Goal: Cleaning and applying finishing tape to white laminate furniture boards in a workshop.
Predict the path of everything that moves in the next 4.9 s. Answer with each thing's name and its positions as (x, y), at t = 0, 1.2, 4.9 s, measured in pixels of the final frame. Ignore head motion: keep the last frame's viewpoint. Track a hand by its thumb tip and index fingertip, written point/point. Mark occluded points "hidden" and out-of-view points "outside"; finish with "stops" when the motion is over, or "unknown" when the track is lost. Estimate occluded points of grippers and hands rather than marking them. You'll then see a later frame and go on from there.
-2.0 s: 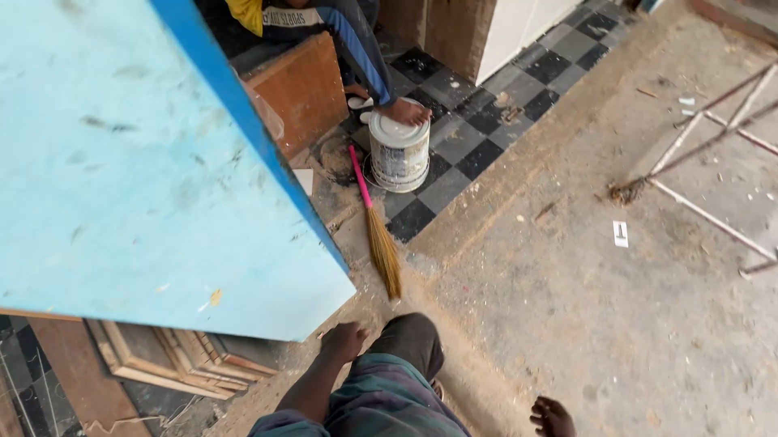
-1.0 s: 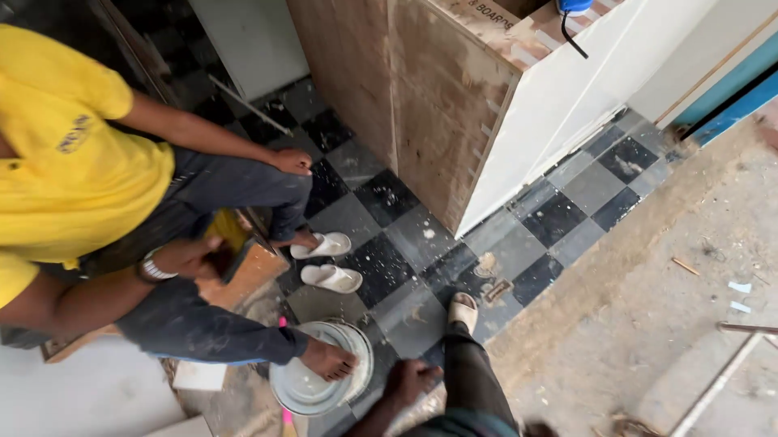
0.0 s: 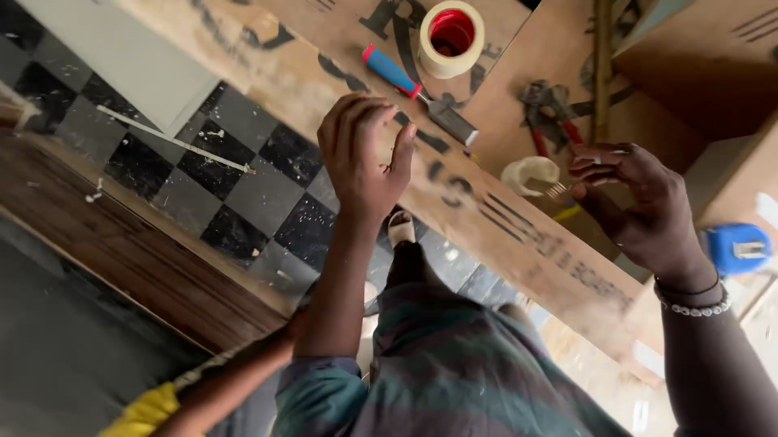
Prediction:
left hand: (413, 131)/(393, 118) (398, 106)/(389, 89) outside
right hand: (577, 192)/(583, 160) outside unknown

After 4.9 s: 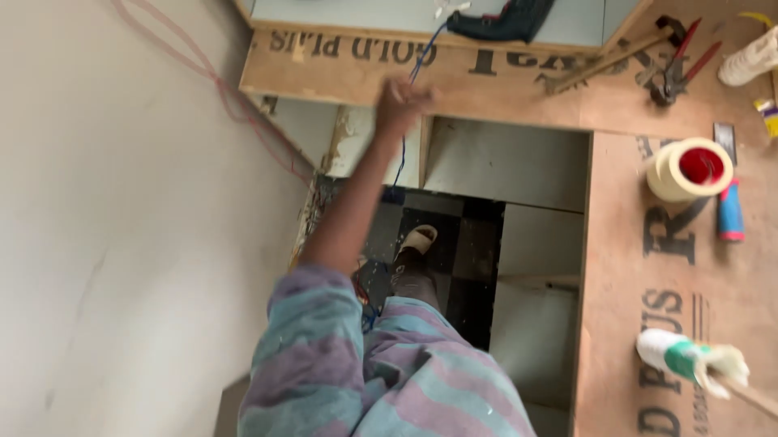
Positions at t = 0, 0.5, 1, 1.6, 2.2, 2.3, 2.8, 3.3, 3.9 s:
left hand: (437, 94)/(411, 81) outside outside outside outside outside outside outside outside

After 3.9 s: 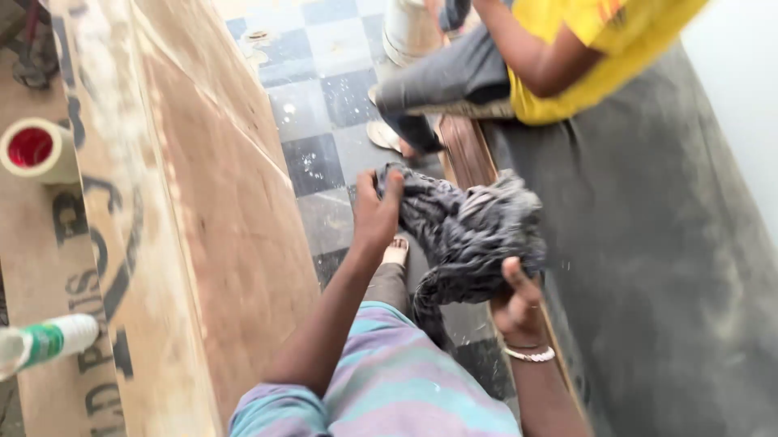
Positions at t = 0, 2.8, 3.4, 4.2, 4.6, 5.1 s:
dark grey cloth rag: (468, 237) outside outside outside outside outside
right hand: (509, 259)/(504, 221) outside outside outside outside outside

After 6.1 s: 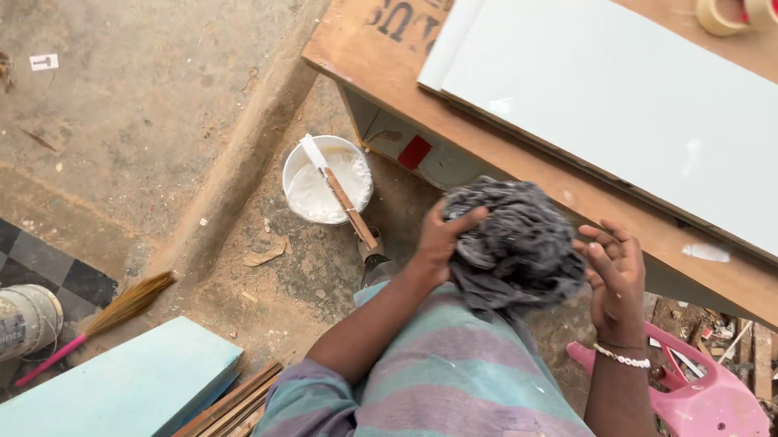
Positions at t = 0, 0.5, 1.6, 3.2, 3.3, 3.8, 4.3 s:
dark grey cloth rag: (511, 246) (647, 255) hidden (744, 118) (652, 79) (541, 84) (561, 50)
left hand: (480, 208)/(477, 193) (600, 271)/(573, 221) (485, 15)/(483, 5) (588, 70)/(561, 23) (625, 104)/(595, 60) (438, 116)/(428, 100) (487, 128)/(484, 96)
right hand: (605, 242)/(607, 224) (591, 294)/(603, 252) unknown

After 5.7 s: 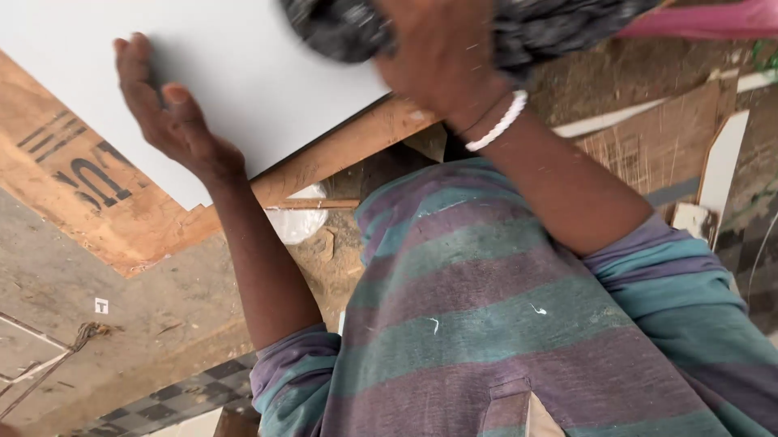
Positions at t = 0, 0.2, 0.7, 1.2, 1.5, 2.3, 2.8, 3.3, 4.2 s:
dark grey cloth rag: (462, 24) (361, 70) (494, 27) outside (369, 28) (317, 100) outside outside outside
white laminate board: (261, 73) (261, 73) (261, 73) (261, 73) (261, 73) (261, 73) (261, 73) (261, 73) outside
left hand: (171, 93)/(139, 42) (171, 103)/(149, 48) (157, 106)/(142, 44) (123, 118)/(119, 57) (131, 121)/(122, 63) (122, 119)/(109, 58) (129, 114)/(114, 60) (121, 121)/(111, 67) (510, 40)/outside
right hand: (383, 51)/(374, 4) (348, 64)/(330, 41) (363, 100)/(353, 37) outside (359, 45)/outside (289, 120)/(247, 55) outside outside outside

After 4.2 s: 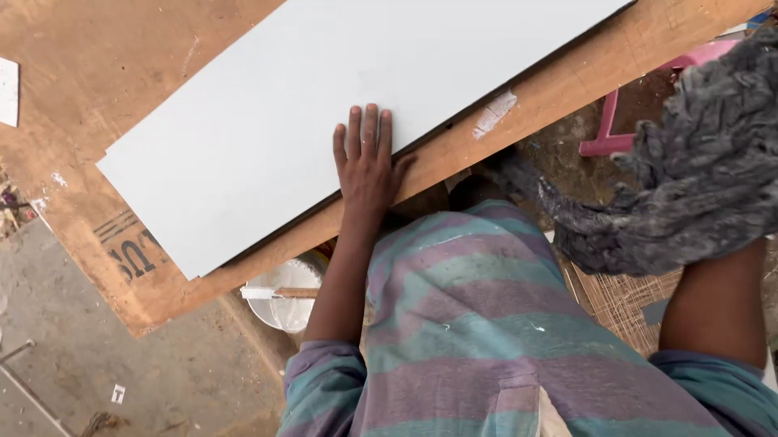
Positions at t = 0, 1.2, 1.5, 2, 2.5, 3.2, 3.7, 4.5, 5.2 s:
dark grey cloth rag: (687, 170) (558, 108) (440, 241) (475, 244) (546, 118) (538, 113) (546, 126) (475, 165) (539, 123)
white laminate board: (359, 79) (335, 115) (312, 168) (330, 94) (330, 94) (376, 97) (303, 121) stops
white laminate board: (146, 221) (146, 221) (146, 221) (146, 221) (146, 221) (281, 211) (314, 170) stops
left hand: (410, 158)/(378, 115) (416, 139)/(379, 95) (390, 154)/(372, 121) (448, 279)/(430, 257) (477, 140)/(452, 132) (425, 108)/(428, 111) (526, 158)/(479, 132) (456, 211)/(442, 193) (542, 81)/(549, 50)
right hand: outside/(756, 90) (538, 105)/(560, 80) (434, 237)/(433, 213) (543, 197)/(543, 198) (575, 74)/(580, 53) (597, 9)/(591, 17) (550, 125)/(563, 57) (469, 148)/(466, 107) (563, 64)/(572, 32)

